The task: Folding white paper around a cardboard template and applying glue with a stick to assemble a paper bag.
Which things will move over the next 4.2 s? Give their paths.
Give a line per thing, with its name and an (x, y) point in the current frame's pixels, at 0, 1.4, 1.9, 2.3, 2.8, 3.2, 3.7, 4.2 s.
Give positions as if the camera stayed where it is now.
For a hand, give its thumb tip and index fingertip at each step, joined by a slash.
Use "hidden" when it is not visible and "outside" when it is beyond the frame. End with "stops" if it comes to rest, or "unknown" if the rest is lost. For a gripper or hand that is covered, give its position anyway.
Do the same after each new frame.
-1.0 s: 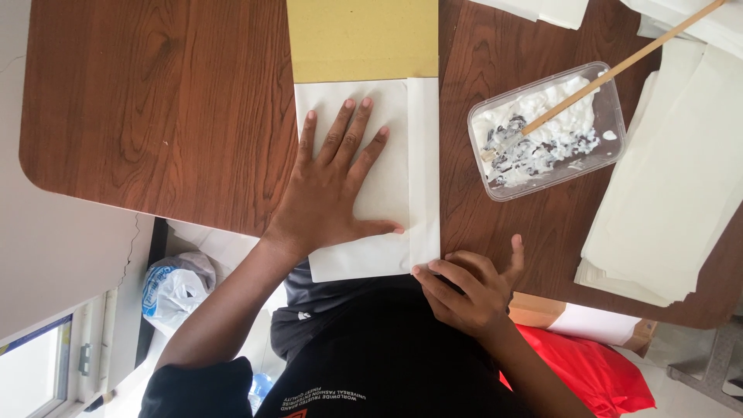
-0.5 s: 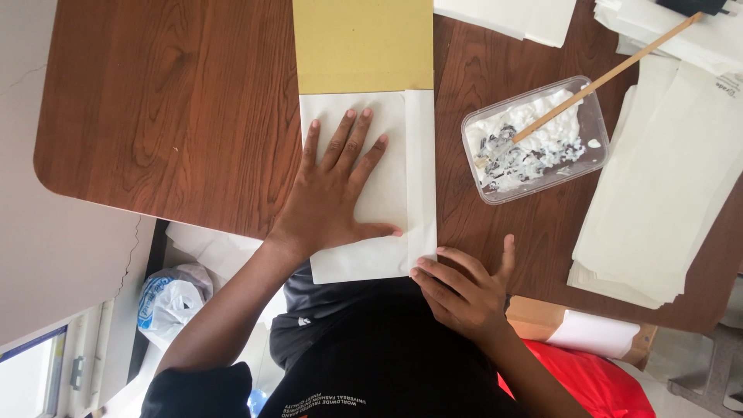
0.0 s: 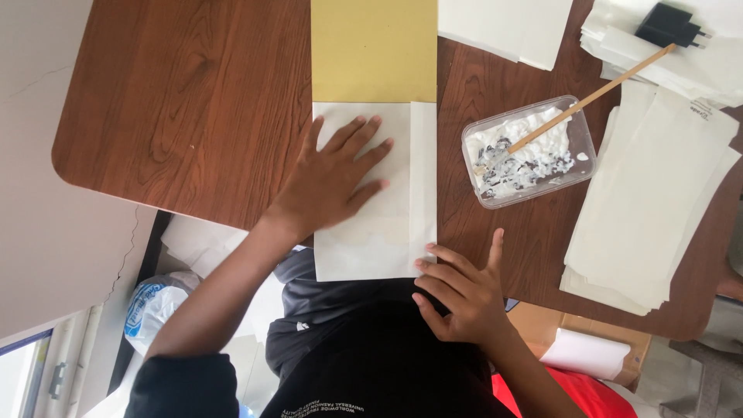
left hand: (389, 188)/(391, 139) (400, 142)/(405, 112) (387, 138)/(402, 114) (381, 134)/(402, 111) (376, 125)/(397, 109) (382, 130)/(394, 110) (384, 134)/(408, 117) (385, 135)/(406, 113)
right hand: (416, 290)/(419, 290) (396, 273)/(411, 231) (367, 264)/(396, 196) (359, 246)/(395, 177) (364, 199)/(396, 136) (355, 171)/(397, 109) (366, 262)/(393, 187) (384, 317)/(393, 269)

